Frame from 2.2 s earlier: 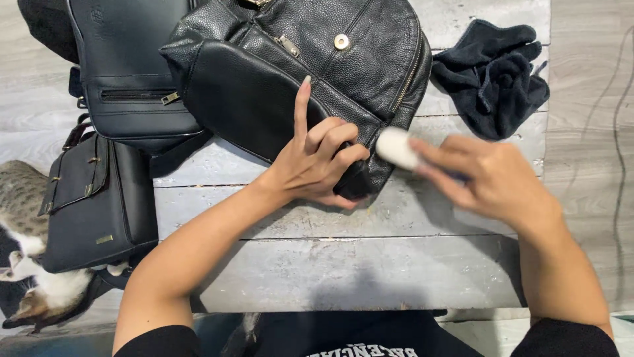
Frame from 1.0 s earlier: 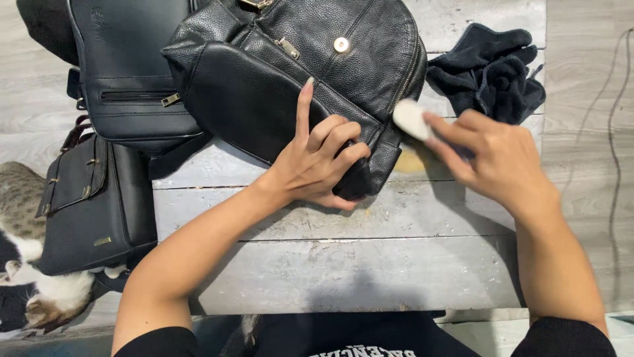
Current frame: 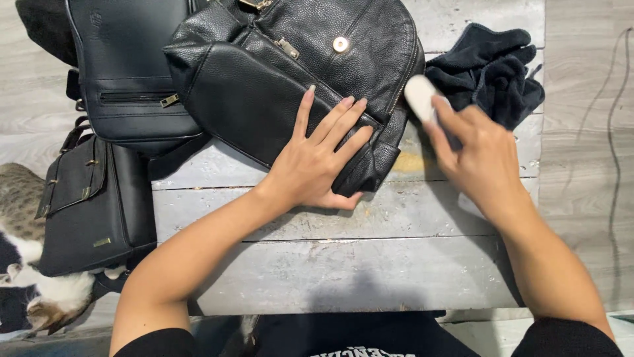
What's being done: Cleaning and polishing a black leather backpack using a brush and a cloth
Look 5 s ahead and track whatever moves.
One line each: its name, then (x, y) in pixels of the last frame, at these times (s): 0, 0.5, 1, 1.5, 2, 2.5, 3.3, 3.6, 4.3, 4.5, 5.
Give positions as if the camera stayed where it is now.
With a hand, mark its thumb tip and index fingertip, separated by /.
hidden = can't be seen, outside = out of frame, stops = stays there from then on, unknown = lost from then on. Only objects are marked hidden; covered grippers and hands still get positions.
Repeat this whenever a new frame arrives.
white brush with black bristles: (434, 115) (433, 99) (420, 135) (409, 160) (404, 159) (403, 186) (415, 161) (422, 145) (419, 149) (387, 189) (381, 192)
left hand: (366, 189)/(370, 127) (364, 190)/(368, 128) (366, 189)/(368, 123) (367, 190)/(367, 120) (367, 189)/(364, 124) (365, 195)/(358, 160) (370, 194)/(357, 158) (370, 202)/(361, 155) (369, 194)/(370, 111) (349, 205)/(372, 110) (352, 206)/(370, 108)
right hand: (434, 123)/(436, 99) (431, 108)/(435, 82) (425, 143)/(424, 117) (416, 174)/(410, 146) (409, 175)/(405, 143) (416, 197)/(399, 175) (423, 173)/(416, 145) (428, 156)/(421, 130) (426, 169)/(418, 136) (396, 197)/(379, 175) (395, 200)/(374, 178)

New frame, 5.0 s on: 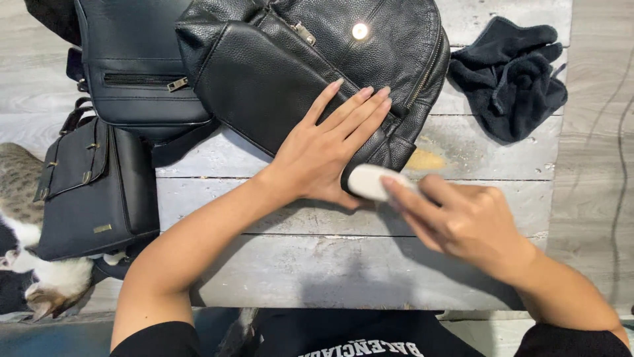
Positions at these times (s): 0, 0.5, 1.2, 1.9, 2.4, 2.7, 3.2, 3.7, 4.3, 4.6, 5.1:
white brush with black bristles: (394, 188) (387, 198) (398, 187) (390, 198) (408, 173) (411, 167) (422, 151) (425, 174) (427, 173) (470, 162) (495, 159)
left hand: (362, 201)/(388, 101) (335, 167)/(394, 121) (373, 146)/(393, 118) (372, 147)/(391, 119) (373, 148)/(390, 120) (373, 148)/(390, 120) (372, 146)/(390, 117) (380, 190)/(392, 132) (382, 199)/(392, 128) (383, 193)/(398, 119) (373, 174)/(376, 95)
right hand: (408, 197)/(388, 174) (397, 209)/(380, 183) (408, 190)/(390, 183) (401, 202)/(378, 192) (415, 177)/(405, 163) (415, 175)/(405, 159) (431, 162)/(419, 140) (437, 185)/(416, 169) (438, 187)/(418, 168) (480, 174)/(470, 146) (491, 178)/(501, 143)

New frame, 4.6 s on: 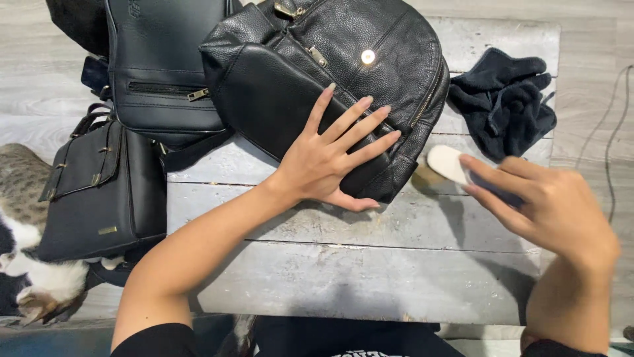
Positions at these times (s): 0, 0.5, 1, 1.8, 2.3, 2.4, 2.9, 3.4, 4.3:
white brush with black bristles: (466, 176) (489, 174) (371, 69) (383, 97) stops
dark navy cloth: (503, 102) (503, 102) (503, 102) (493, 85) (425, 165) (402, 165) (403, 174) (400, 176) (424, 139)
left hand: (384, 203)/(400, 133) (375, 184)/(380, 111) (371, 181)/(376, 109) (373, 185)/(377, 112) (371, 185)/(373, 113) (371, 185)/(371, 115) (369, 205)/(347, 148) (370, 210)/(349, 147) (367, 205)/(348, 146)
right hand: (476, 187)/(466, 161) (486, 192)/(494, 159) (375, 87)/(369, 50) (486, 105)/(489, 69) (432, 179)/(431, 160) (415, 177)/(408, 154) (420, 186)/(407, 178) (407, 208)/(391, 196) (439, 146)/(424, 135)

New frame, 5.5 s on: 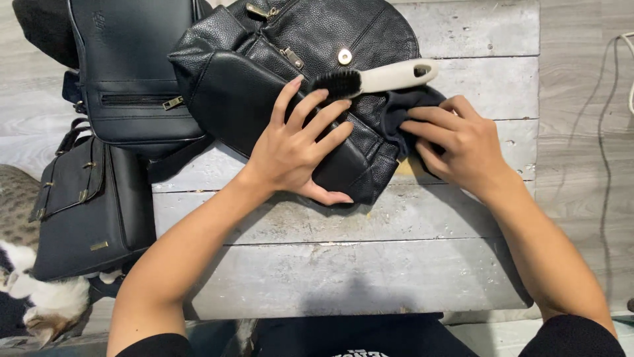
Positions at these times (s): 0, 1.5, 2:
dark navy cloth: (408, 117) (395, 158) (376, 170)
left hand: (358, 199)/(349, 123) (361, 177)/(351, 126) (348, 140)/(356, 124)
right hand: (421, 140)/(406, 125) (412, 183)/(396, 165) (378, 194)/(369, 195)

